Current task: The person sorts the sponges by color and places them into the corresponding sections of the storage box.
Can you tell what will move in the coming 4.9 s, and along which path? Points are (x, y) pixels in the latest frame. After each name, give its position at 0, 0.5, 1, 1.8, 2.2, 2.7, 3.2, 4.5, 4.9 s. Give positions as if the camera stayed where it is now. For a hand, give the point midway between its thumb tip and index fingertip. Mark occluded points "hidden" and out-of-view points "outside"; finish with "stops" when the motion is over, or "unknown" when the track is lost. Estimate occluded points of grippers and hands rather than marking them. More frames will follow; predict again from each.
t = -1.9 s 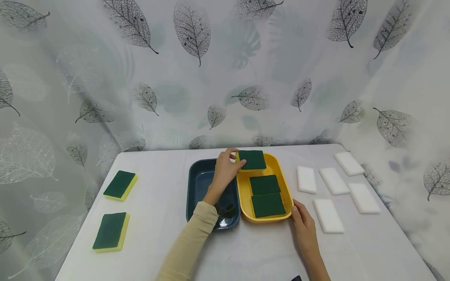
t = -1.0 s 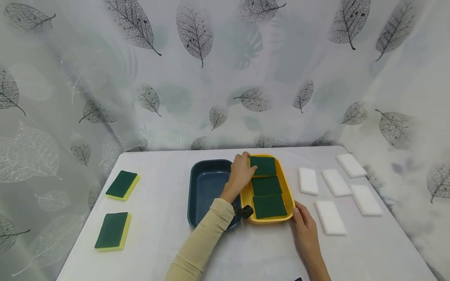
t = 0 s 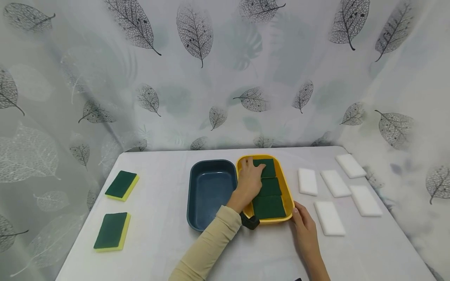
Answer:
left hand: (264, 169) (267, 175) (271, 182) (271, 184) (272, 185) (274, 191) (262, 193) (168, 188) (141, 195)

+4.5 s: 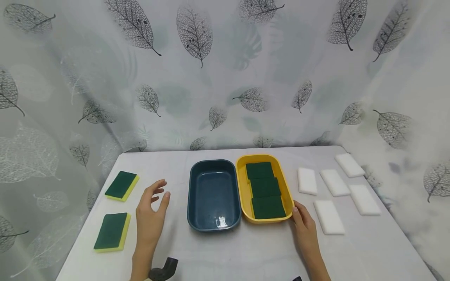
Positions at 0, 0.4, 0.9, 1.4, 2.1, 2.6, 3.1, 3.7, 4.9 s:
green and yellow sponge: (112, 232) (112, 232) (112, 232) (114, 230) (117, 231) (122, 226) (136, 216) (158, 201) (198, 188)
left hand: (168, 187) (141, 195) (111, 210) (107, 228) (106, 227) (112, 222) (129, 213) (150, 198) (192, 178)

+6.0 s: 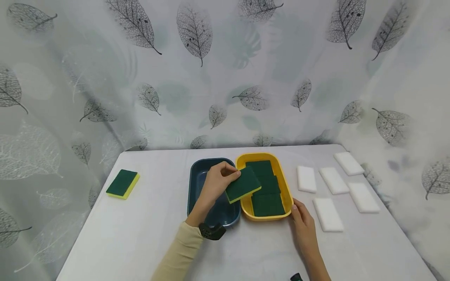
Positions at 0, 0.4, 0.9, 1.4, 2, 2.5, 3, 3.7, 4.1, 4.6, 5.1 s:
green and yellow sponge: (243, 184) (257, 186) (267, 190) (272, 194) stops
left hand: (241, 173) (257, 174) (270, 178) (275, 183) (276, 184) (270, 182) (244, 172) (198, 161) (177, 159) (155, 161) (136, 171)

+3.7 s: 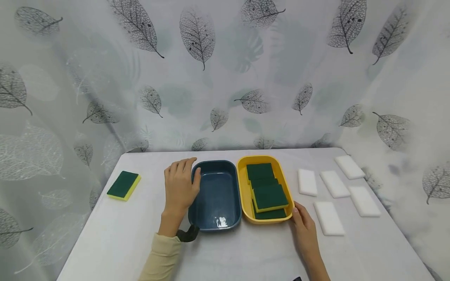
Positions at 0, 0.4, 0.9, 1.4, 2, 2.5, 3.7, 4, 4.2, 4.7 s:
green and yellow sponge: (124, 186) (124, 186) (124, 186) (124, 186) (128, 183) (128, 184) (138, 179) (150, 175) (157, 173) (173, 168)
left hand: (199, 163) (179, 161) (157, 163) (137, 173) (122, 183) (124, 185) (137, 182) (149, 179) (155, 177) (171, 172)

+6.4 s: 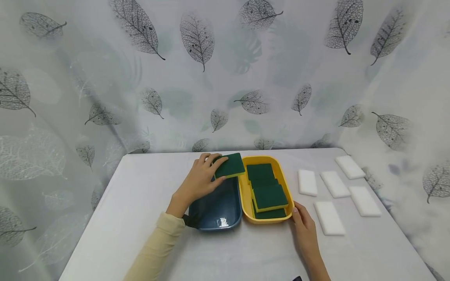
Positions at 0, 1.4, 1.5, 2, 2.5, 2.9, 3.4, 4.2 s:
green and yellow sponge: (229, 166) (262, 171) stops
left hand: (229, 168) (262, 172) (262, 173) (264, 175) (263, 172) (252, 172) (215, 179) (192, 193)
right hand: (294, 203) (294, 203) (294, 203) (294, 203) (294, 203) (294, 203) (295, 204) (338, 217)

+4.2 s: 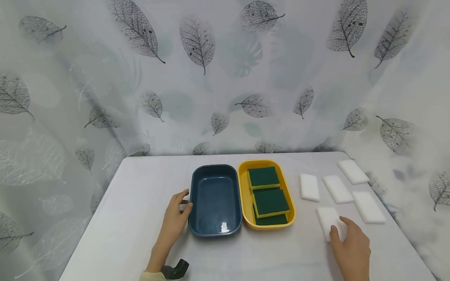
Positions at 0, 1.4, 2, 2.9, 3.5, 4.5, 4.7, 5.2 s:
white sponge: (330, 221) (327, 221) (328, 213) (270, 194) (238, 199) (215, 214) (214, 219) (213, 224)
left hand: (192, 197) (193, 206) stops
right hand: (341, 223) (338, 227) (339, 217) (281, 195) (249, 197) (222, 209) (219, 214) (220, 218)

